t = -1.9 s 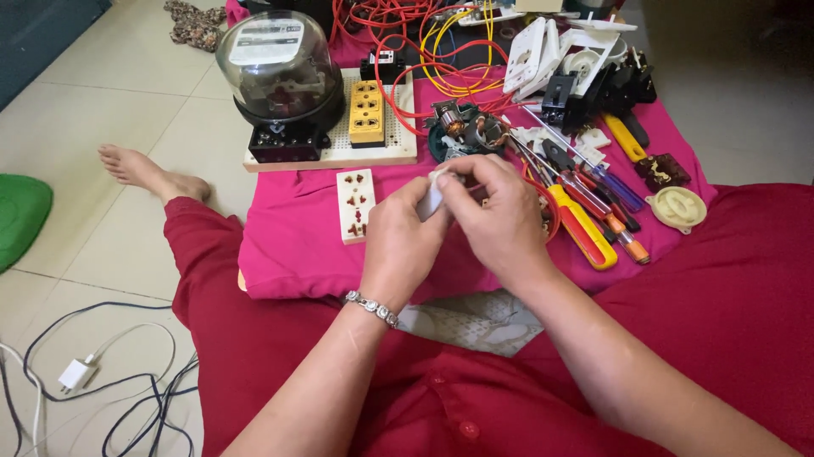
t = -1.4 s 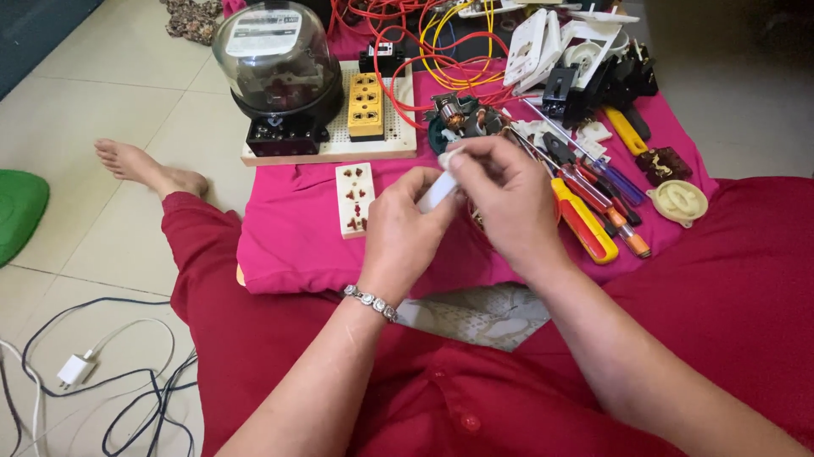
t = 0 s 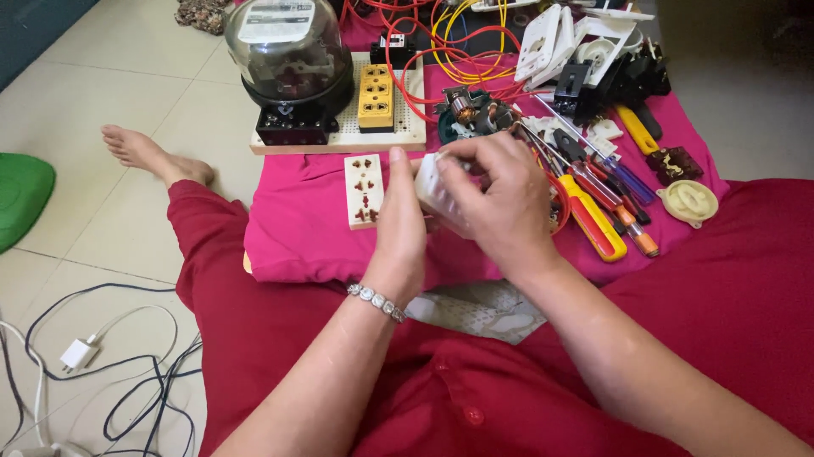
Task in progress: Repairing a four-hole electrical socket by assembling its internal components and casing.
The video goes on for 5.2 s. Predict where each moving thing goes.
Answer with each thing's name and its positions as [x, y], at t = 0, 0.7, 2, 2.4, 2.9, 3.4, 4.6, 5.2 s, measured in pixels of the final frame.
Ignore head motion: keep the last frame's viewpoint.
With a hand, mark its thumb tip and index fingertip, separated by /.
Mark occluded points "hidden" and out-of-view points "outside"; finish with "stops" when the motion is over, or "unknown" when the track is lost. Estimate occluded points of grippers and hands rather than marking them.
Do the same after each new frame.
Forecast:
white socket cover: [435, 190] [428, 173] [421, 168] [405, 169] [401, 172] [399, 185] [443, 189] [447, 190]
small white cloth wad: [435, 163] [427, 184] hidden [488, 152] [460, 171] [413, 209] hidden [469, 168]
left hand: [398, 149]/[439, 162] [383, 147]/[434, 161] [388, 140]/[408, 160] [339, 147]/[367, 157] [339, 148]/[367, 159] [393, 143]/[392, 155] [446, 169]/[430, 144] [449, 165]/[438, 142]
right hand: [447, 167]/[446, 158] [429, 190]/[429, 183] [433, 189]/[434, 182] [491, 147]/[491, 144] [466, 160]/[461, 155] [412, 208]/[409, 198] [450, 186]/[456, 180] [475, 174]/[473, 159]

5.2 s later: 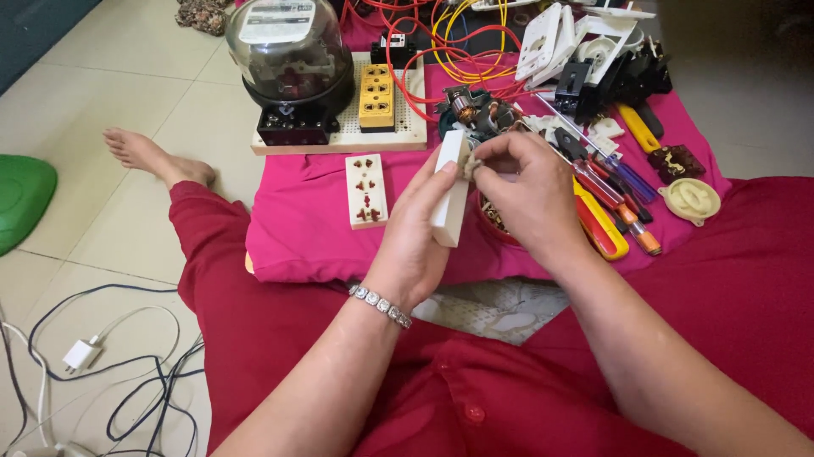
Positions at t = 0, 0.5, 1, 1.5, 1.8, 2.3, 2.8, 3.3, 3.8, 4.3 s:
white socket cover: [450, 188] [452, 186] [452, 187] [459, 188] [464, 194] [456, 184] [458, 183] [448, 179] [429, 171] [420, 157]
small white cloth wad: [472, 166] [474, 158] [478, 161] [483, 162] [484, 160] [485, 157] [487, 153] [468, 163] [442, 189] [433, 196]
left hand: [453, 162]/[441, 141] [454, 158]/[445, 139] [454, 158]/[440, 141] [467, 166]/[447, 142] [474, 175]/[455, 142] [461, 168]/[443, 137] [462, 162]/[448, 135] [446, 156]/[434, 133] [423, 150]/[412, 128] [415, 134]/[400, 112]
right hand: [477, 172]/[476, 157] [476, 167]/[473, 152] [473, 173]/[469, 164] [472, 171]/[478, 169] [477, 175]/[482, 170] [465, 179]/[469, 181] [477, 165]/[485, 153] [460, 173]/[460, 167] [440, 202]/[447, 187] [431, 211]/[438, 199]

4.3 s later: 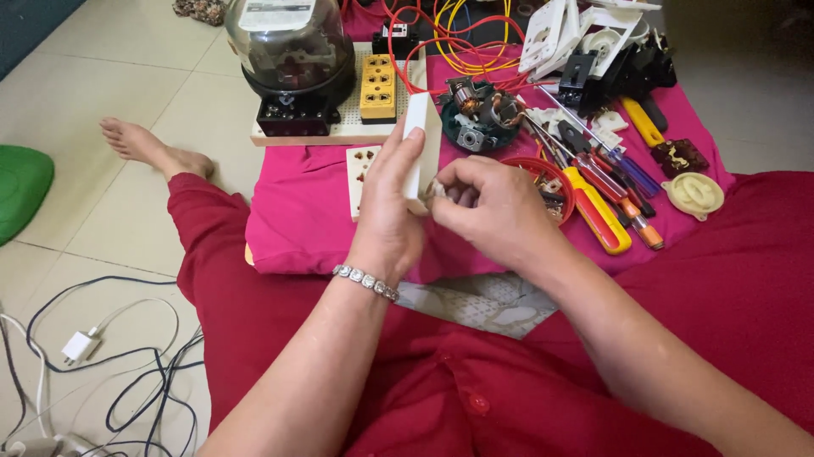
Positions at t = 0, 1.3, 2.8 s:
white socket cover: [421, 152] [433, 134] [436, 136]
small white cloth wad: [434, 192] [467, 168] [445, 183]
left hand: [416, 128]/[402, 106] [390, 125]/[446, 143] [414, 139]/[434, 126]
right hand: [431, 207]/[439, 195] [463, 178]/[462, 164] [435, 193]/[434, 187]

